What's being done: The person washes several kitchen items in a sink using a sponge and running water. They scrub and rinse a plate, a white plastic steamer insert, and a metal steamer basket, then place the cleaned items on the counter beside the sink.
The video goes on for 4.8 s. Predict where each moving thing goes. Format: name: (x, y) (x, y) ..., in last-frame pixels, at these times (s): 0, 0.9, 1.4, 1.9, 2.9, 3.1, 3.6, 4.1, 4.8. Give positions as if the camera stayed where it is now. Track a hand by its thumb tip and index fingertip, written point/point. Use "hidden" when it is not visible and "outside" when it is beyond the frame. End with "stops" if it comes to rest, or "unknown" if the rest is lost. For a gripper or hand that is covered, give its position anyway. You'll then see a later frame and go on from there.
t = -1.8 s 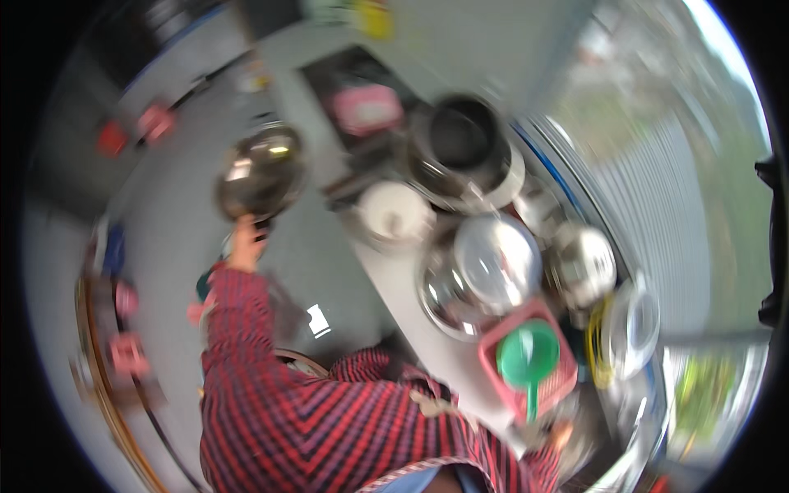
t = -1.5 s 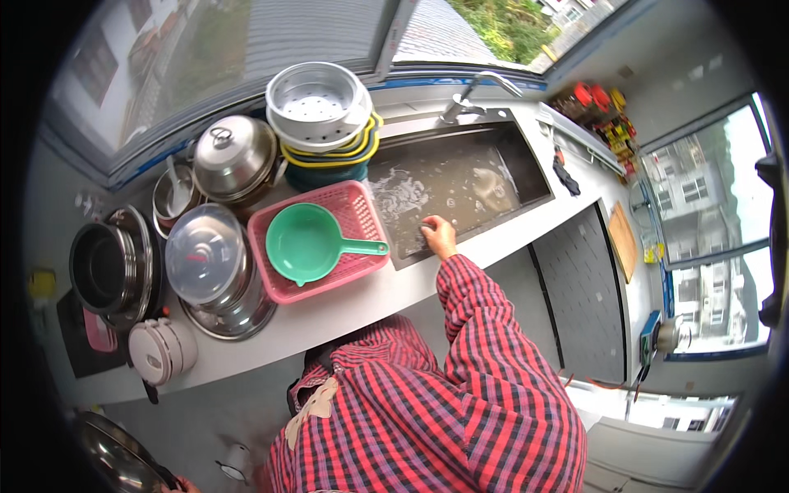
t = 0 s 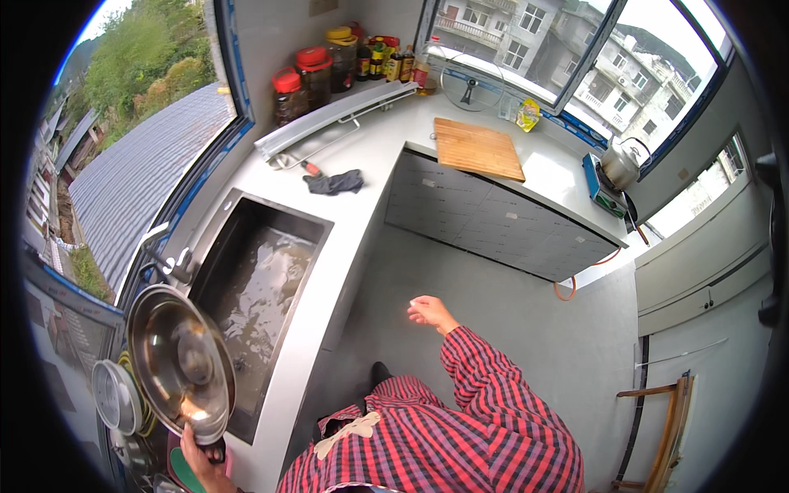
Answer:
steel pot with black handles: (180, 364) (290, 133) (346, 95) (347, 92) (252, 135) (275, 117) (338, 88) (365, 94) (366, 92)
wooden cutting board: (478, 149) (476, 150) (520, 168) (539, 169) (538, 179) stops
long metal wall rack: (337, 120) (337, 120) (337, 120) (337, 120) (359, 146) (386, 147) (447, 130) (463, 130) (467, 123)
left hand: (184, 428)/(192, 427) (241, 194)/(249, 198) (306, 145)/(308, 150) (311, 160)/(316, 164) (236, 220)/(248, 220) (248, 196)/(260, 198) (300, 148)/(306, 153) (333, 133)/(338, 141) (348, 128)/(347, 139)
right hand: (410, 301)/(409, 303) (469, 179)/(459, 186) (536, 202)/(528, 208) (538, 195)/(542, 204) (385, 134)/(384, 127) (417, 136)/(416, 131) (484, 133)/(484, 127) (500, 134)/(500, 129) (496, 132)/(495, 118)

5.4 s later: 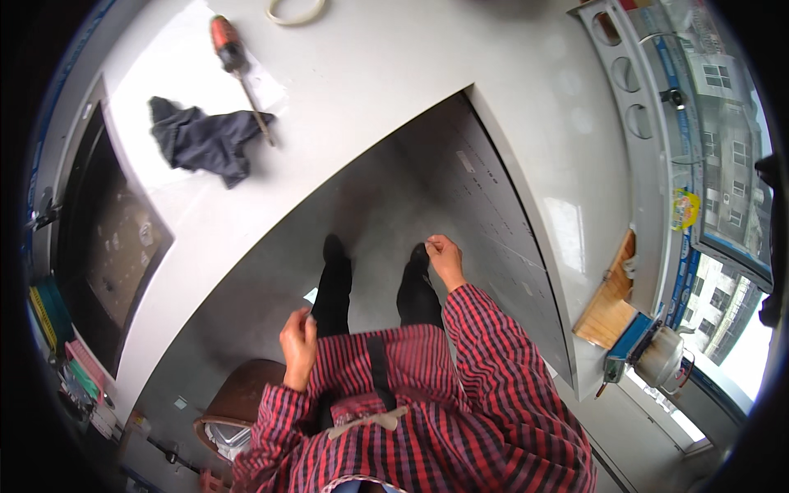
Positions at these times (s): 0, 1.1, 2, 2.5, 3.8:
dark gray rag: (207, 139) (207, 139) (207, 139) (207, 139) (230, 126)
left hand: (311, 317)/(309, 309) (382, 300)/(379, 296) (377, 398)/(363, 394) (158, 392)/(156, 383) (121, 350)/(113, 339)
right hand: (429, 244)/(431, 240) (391, 262)/(389, 260) (392, 392)/(385, 388) (312, 7)/(313, 18) (259, 143)/(224, 107)

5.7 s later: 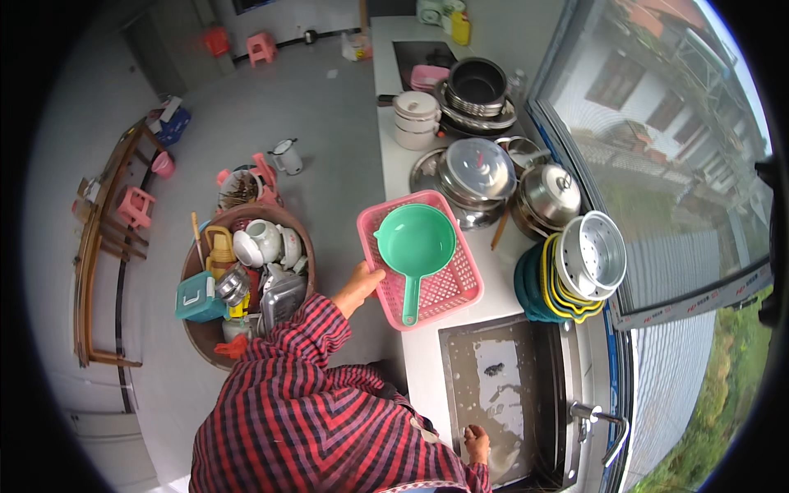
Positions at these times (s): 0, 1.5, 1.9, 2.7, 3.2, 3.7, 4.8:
pink plastic basket: (419, 260) (482, 276) (481, 261) stops
green plastic ladle: (415, 244) (482, 266) (486, 248) stops
perforated metal steamer basket: (231, 285) (231, 285) (231, 285) (235, 284) (238, 279) (301, 330) hidden
round steamer insert with handles: hidden (238, 289) (238, 289) (245, 292) (243, 285) (320, 324) hidden
left hand: (383, 272)/(389, 268) (467, 283)/(456, 276) (346, 269)/(349, 268) (233, 296)/(240, 301) (252, 299)/(241, 295) (259, 336)/(261, 332) (267, 364)/(267, 364)
right hand: (465, 430)/(469, 427) (493, 375)/(493, 375) (438, 335)/(442, 332) (249, 274)/(260, 277) (269, 285)/(278, 283) (330, 367)/(356, 334) (507, 356)/(516, 345)

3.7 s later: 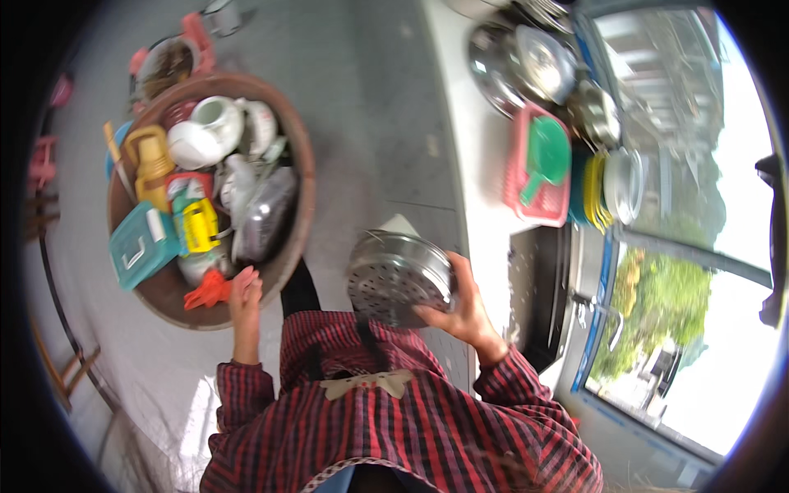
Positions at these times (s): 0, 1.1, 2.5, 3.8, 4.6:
round steamer insert with handles: (402, 259) hidden hidden hidden (525, 296)
white oval plate with leaf pattern: (194, 144) (194, 144) (197, 148) (217, 225) (533, 325)
left hand: (256, 279)/(250, 268) (261, 303)/(258, 301) (223, 286)/(230, 282) (215, 261)/(215, 239) (521, 325)/(517, 306)
right hand: (422, 311)/(443, 259) (547, 258)/(553, 247) (233, 147)/(242, 140) (276, 285)/(259, 275) (523, 350)/(522, 336)

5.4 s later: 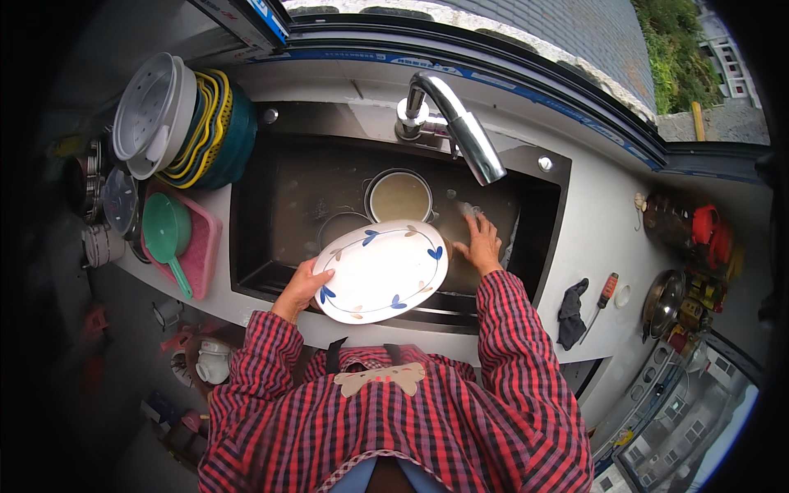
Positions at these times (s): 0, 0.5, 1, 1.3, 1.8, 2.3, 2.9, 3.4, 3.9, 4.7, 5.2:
white oval plate with leaf pattern: (380, 271) (420, 260) (436, 260) (444, 250) (440, 258) (437, 262) (435, 255) (447, 248) (435, 261) (424, 277) (379, 253)
light gray dishcloth: (469, 219) (508, 246) (440, 240) (404, 274) (448, 224) (461, 261) (428, 217) (423, 243) (481, 245) (480, 252) (438, 269)
left hand: (335, 271)/(336, 262) (384, 258)/(386, 249) (397, 240)/(407, 248) (395, 235)/(402, 243) (398, 237)/(407, 248) (399, 238)/(407, 248) (405, 241)/(407, 236) (407, 236)/(407, 230) (397, 236)/(402, 237) (378, 255)/(395, 268) (347, 246)/(348, 235)
right hand: (462, 241)/(469, 220) (513, 251)/(517, 244) (442, 247)/(450, 231) (413, 280)/(406, 270) (446, 226)/(452, 213) (467, 257)/(462, 250) (434, 228)/(437, 212) (408, 251)/(417, 238) (481, 246)/(484, 232) (487, 240)/(476, 242) (444, 247)/(454, 238)

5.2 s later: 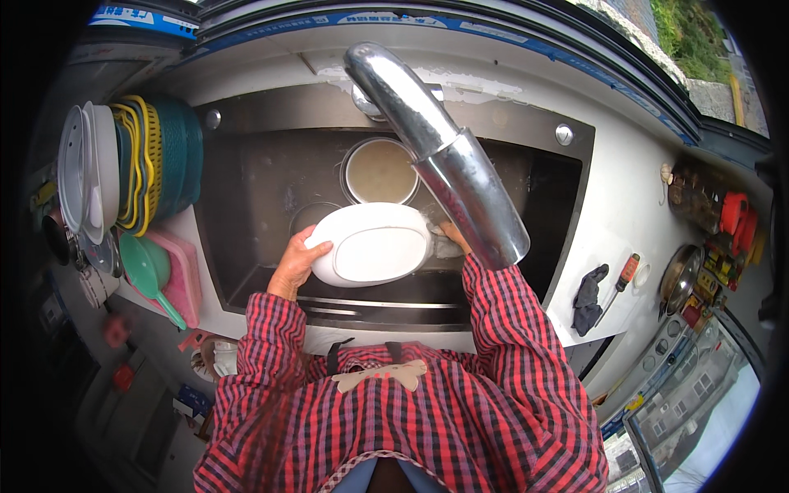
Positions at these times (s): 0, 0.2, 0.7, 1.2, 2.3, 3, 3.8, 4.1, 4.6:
white oval plate with leaf pattern: (370, 244) (369, 244) (369, 246) (381, 244) (397, 211) (407, 221) (401, 220) (403, 223) (414, 233)
light gray dishcloth: (441, 242) (439, 241) (450, 245) (463, 239) (467, 247) (388, 198) (470, 218) (432, 208) hidden
left hand: (333, 243)/(333, 227) (332, 244)/(332, 228) (332, 246)/(332, 232) (332, 234)/(340, 232) (341, 202)/(354, 199) (350, 193)/(370, 195) (359, 194)/(370, 196) (362, 208)/(370, 210) (375, 219)/(381, 216)
right hand: (445, 220)/(456, 207) (446, 216)/(453, 196) (476, 214)/(481, 208) (484, 199)/(486, 197) (471, 237)/(478, 224) (365, 225)/(366, 214) (486, 218)/(488, 211) (431, 209)/(440, 194) (453, 190)/(454, 192)

